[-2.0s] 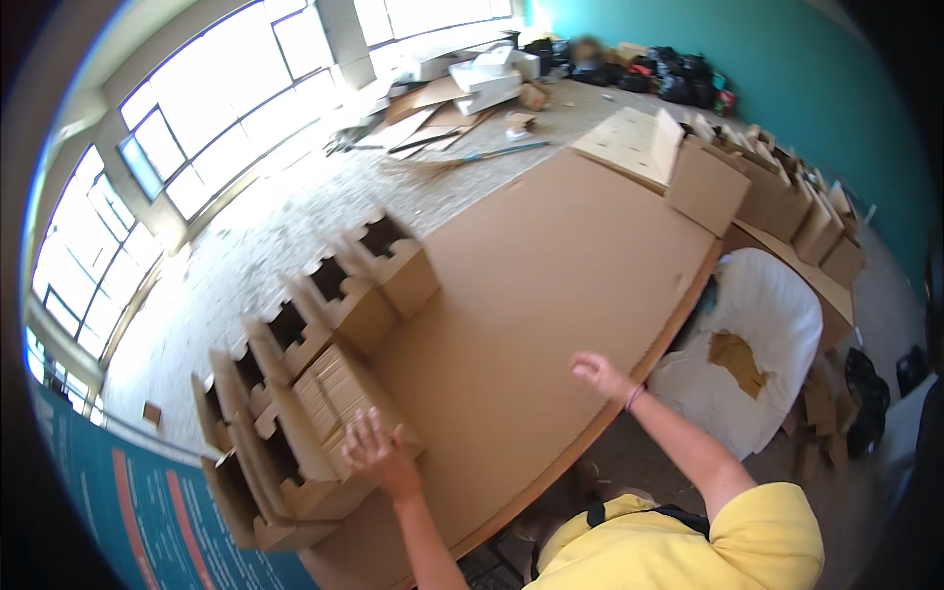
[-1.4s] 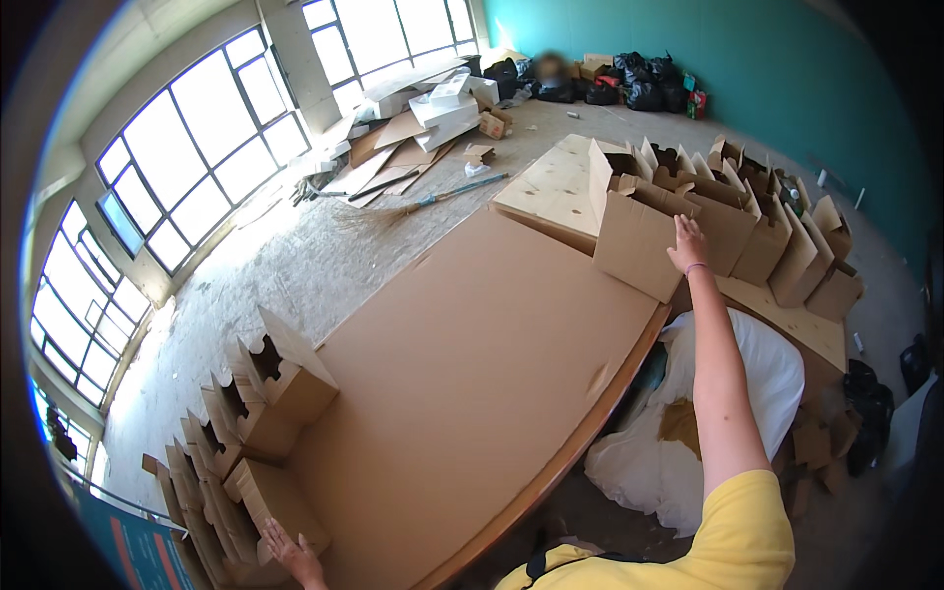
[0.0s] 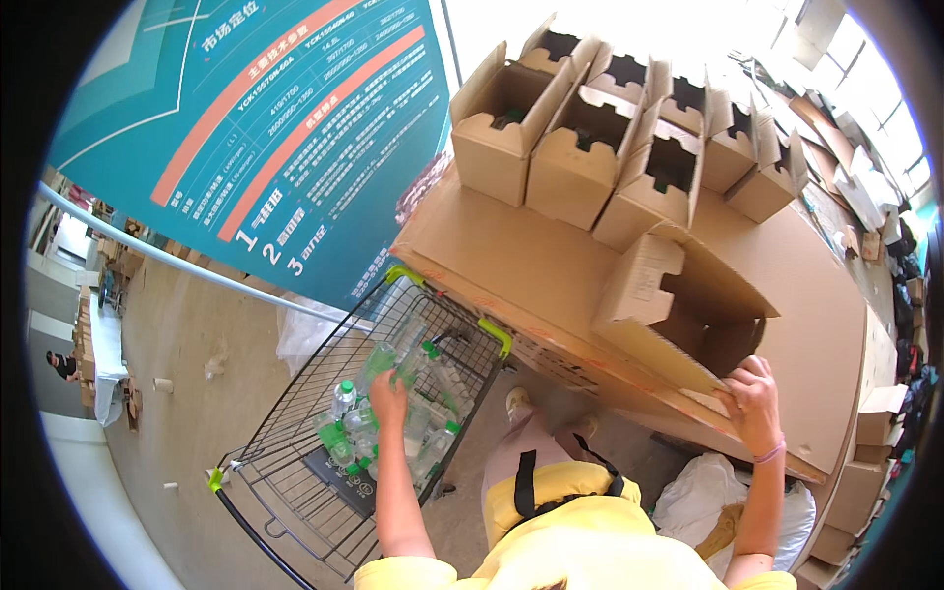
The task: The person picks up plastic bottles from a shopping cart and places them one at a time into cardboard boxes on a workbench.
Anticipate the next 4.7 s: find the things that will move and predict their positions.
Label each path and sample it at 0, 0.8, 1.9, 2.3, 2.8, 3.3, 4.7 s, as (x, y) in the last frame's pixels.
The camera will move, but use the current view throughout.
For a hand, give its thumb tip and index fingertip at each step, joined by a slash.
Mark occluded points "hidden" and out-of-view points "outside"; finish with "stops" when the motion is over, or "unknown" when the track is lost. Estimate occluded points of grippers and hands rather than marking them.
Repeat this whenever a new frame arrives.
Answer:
brown cardboard box: (684, 313) (674, 300) (788, 318) (824, 330) (816, 321) (730, 287) (702, 281)
clear plastic bottle with green cap: hidden (404, 413) (647, 279) (676, 336) (684, 315) (678, 310) (678, 310)
left hand: (398, 379)/(391, 371) (440, 436)/(419, 409) (636, 354)/(572, 176) (656, 338)/(684, 312) (677, 298)/(672, 297) (402, 337)/(398, 333) (452, 422)/(433, 400)
right hand: (716, 395)/(722, 390) (722, 394)/(727, 386) (708, 384)/(718, 379) (707, 385)/(718, 383) (709, 376)/(717, 376) (719, 367)/(728, 365) (723, 372)/(730, 370)

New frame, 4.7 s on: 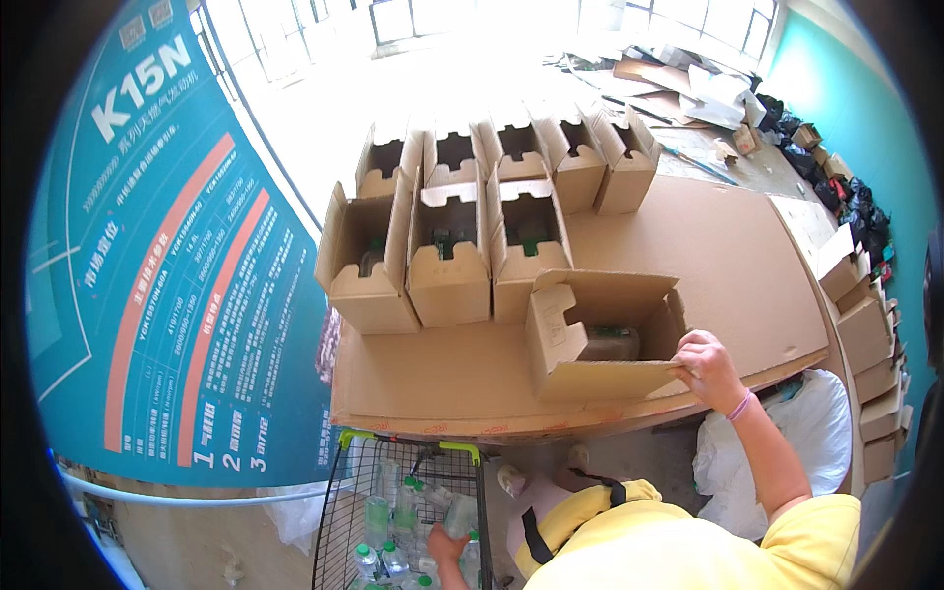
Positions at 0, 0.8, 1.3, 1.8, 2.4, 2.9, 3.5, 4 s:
brown cardboard box: (605, 336) (638, 334) (632, 332) (625, 331) (616, 346) (622, 324) (684, 269) (669, 179)
clear plastic bottle with green cap: (459, 521) (629, 287) (589, 376) (613, 362) hidden hidden hidden hidden
left hand: (468, 537)/(440, 528) (649, 333)/(626, 280) (570, 387)/(583, 363) (578, 386)/(554, 351) (566, 362)/(562, 310) (578, 392)/(598, 323) (681, 340)/(688, 284) (678, 205)/(668, 173)
right hand: (671, 374)/(676, 368) (651, 380)/(659, 376) (654, 381)/(664, 379) (660, 373)/(673, 331) (660, 363)/(670, 349) (671, 318)/(672, 306) (703, 265)/(699, 253) (788, 350)/(791, 342)

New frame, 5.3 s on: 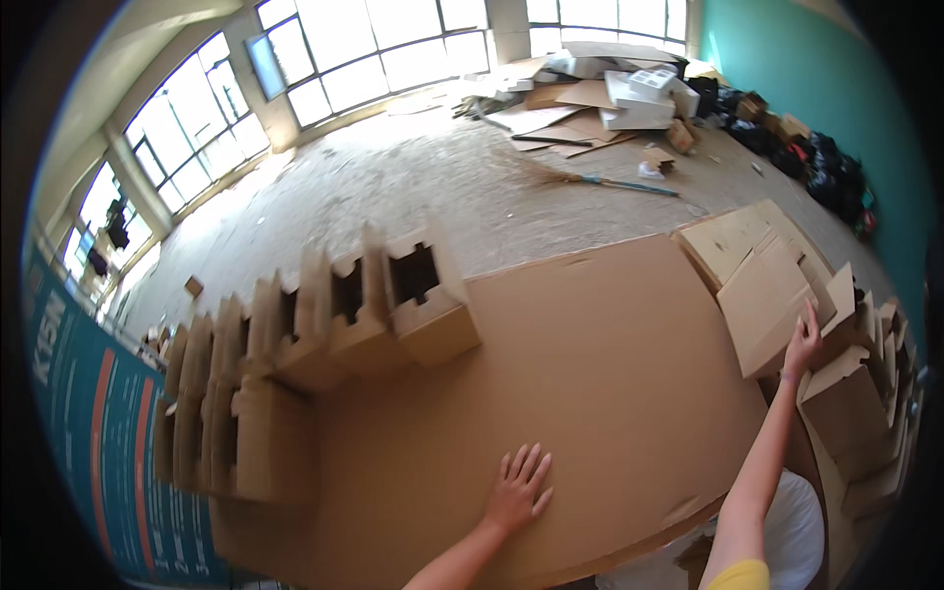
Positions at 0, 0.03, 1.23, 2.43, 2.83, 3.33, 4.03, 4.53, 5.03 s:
brown cardboard box: (777, 307) (764, 308) (315, 549) (286, 558) (289, 569) (290, 572) (288, 562) (301, 559) (296, 559)
clear plastic bottle with green cap: hidden hidden outside outside (297, 558) (354, 548) (319, 556) stops
left hand: (550, 489)/(546, 456) (548, 486)/(545, 453) outside outside (308, 576)/(295, 534) (345, 540)/(349, 531) outside outside outside
right hand: (800, 313)/(804, 295) (793, 320)/(801, 301) outside/(356, 579) outside outside outside outside stops

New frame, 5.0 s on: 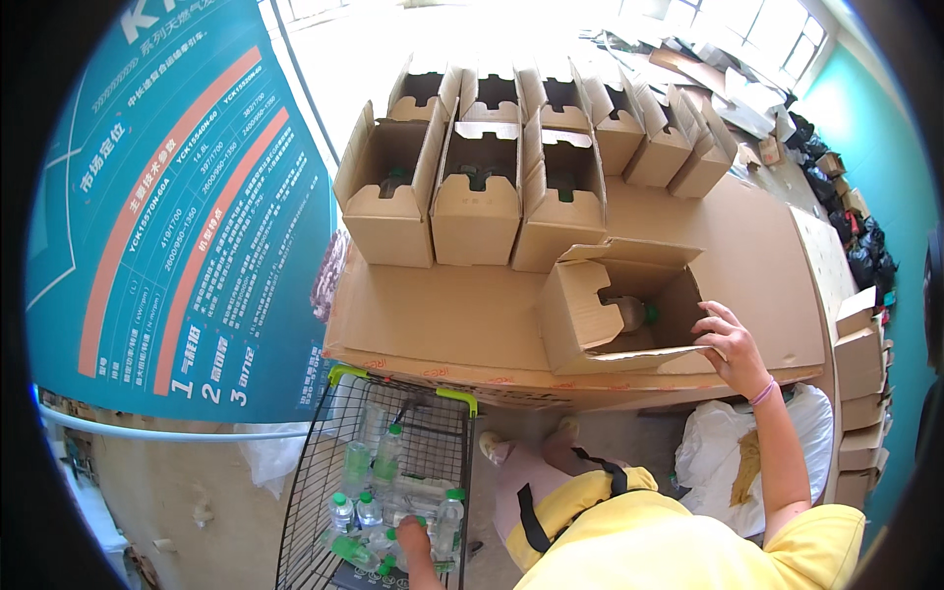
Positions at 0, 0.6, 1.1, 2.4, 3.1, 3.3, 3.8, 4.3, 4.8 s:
brown cardboard box: (622, 310) (634, 305) (650, 308) (639, 326) (634, 253) (635, 232) (624, 195) (640, 202) (640, 202)
clear plastic bottle with green cap: (409, 537) (523, 349) (622, 347) hidden hidden hidden hidden hidden hidden
left hand: (421, 523)/(414, 520) (494, 483)/(407, 399) (635, 344)/(636, 336) (581, 386)/(629, 315) (674, 310)/(672, 263) (675, 282)/(674, 237) (642, 226)/(646, 194) (704, 358)/(715, 327) (710, 395)/(721, 362)
right hand: (705, 349)/(703, 347) (691, 353)/(697, 348) (690, 353)/(695, 352) (684, 343)/(687, 331) (687, 233)/(654, 231) (695, 262)/(666, 259) (733, 369)/(720, 355) (835, 389)/(848, 385) (856, 373)/(868, 363)

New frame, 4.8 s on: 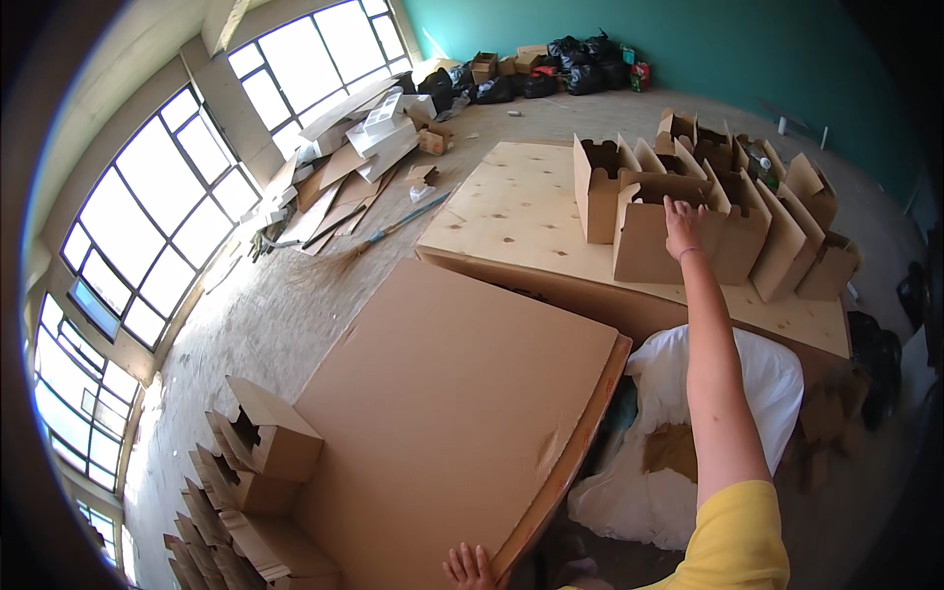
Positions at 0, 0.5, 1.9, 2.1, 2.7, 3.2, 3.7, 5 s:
brown cardboard box: (664, 233) (613, 262) outside outside outside outside outside outside
left hand: (508, 569)/(479, 547) (512, 564)/(485, 540) outside outside unknown
right hand: (671, 235)/(668, 202) (624, 312)/(619, 317) outside outside outside outside outside outside

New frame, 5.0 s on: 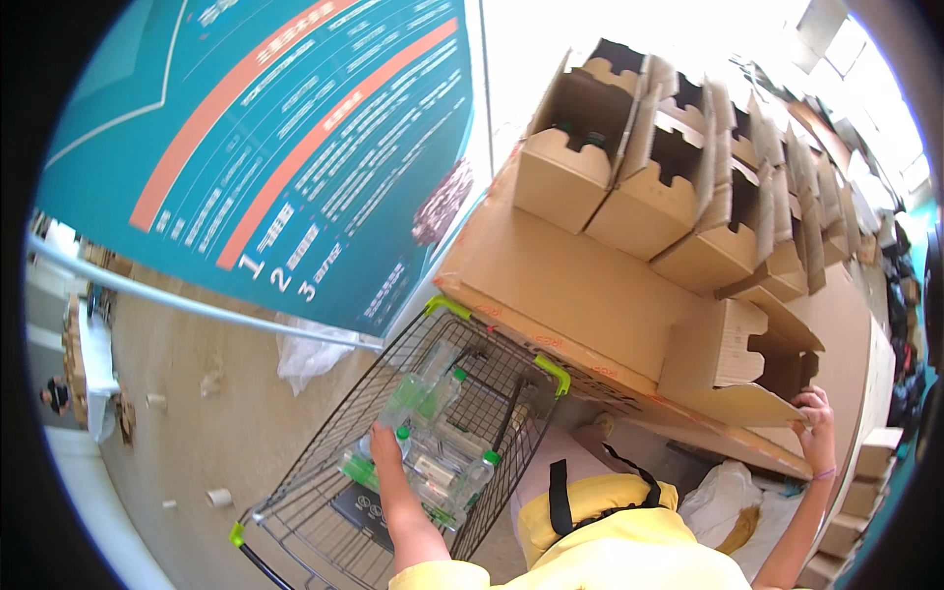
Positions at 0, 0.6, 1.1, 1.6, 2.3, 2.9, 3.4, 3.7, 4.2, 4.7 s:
brown cardboard box: (740, 361) (745, 362) (764, 367) (774, 368) (777, 372) (744, 374) (744, 372) (756, 376) (811, 293) (811, 290)
clear plastic bottle with green cap: (375, 442) (449, 424) (846, 381) (726, 390) (764, 400) hidden hidden hidden hidden hidden
left hand: (388, 432)/(387, 429) (422, 446)/(396, 434) (821, 387)/(823, 343) (725, 396)/(722, 391) (762, 383)/(767, 344) (733, 371)/(758, 321) (672, 415)/(733, 382) (713, 443)/(755, 398) (805, 353)/(809, 316) (801, 318)/(806, 285)
right hand: (789, 429)/(794, 418) (773, 422)/(778, 413) (766, 432)/(775, 430) (762, 427)/(768, 424) (772, 419)/(801, 387) (764, 396)/(782, 386) (776, 405)/(775, 392) (797, 384)/(794, 369) (799, 335)/(784, 323) (821, 467)/(819, 461)

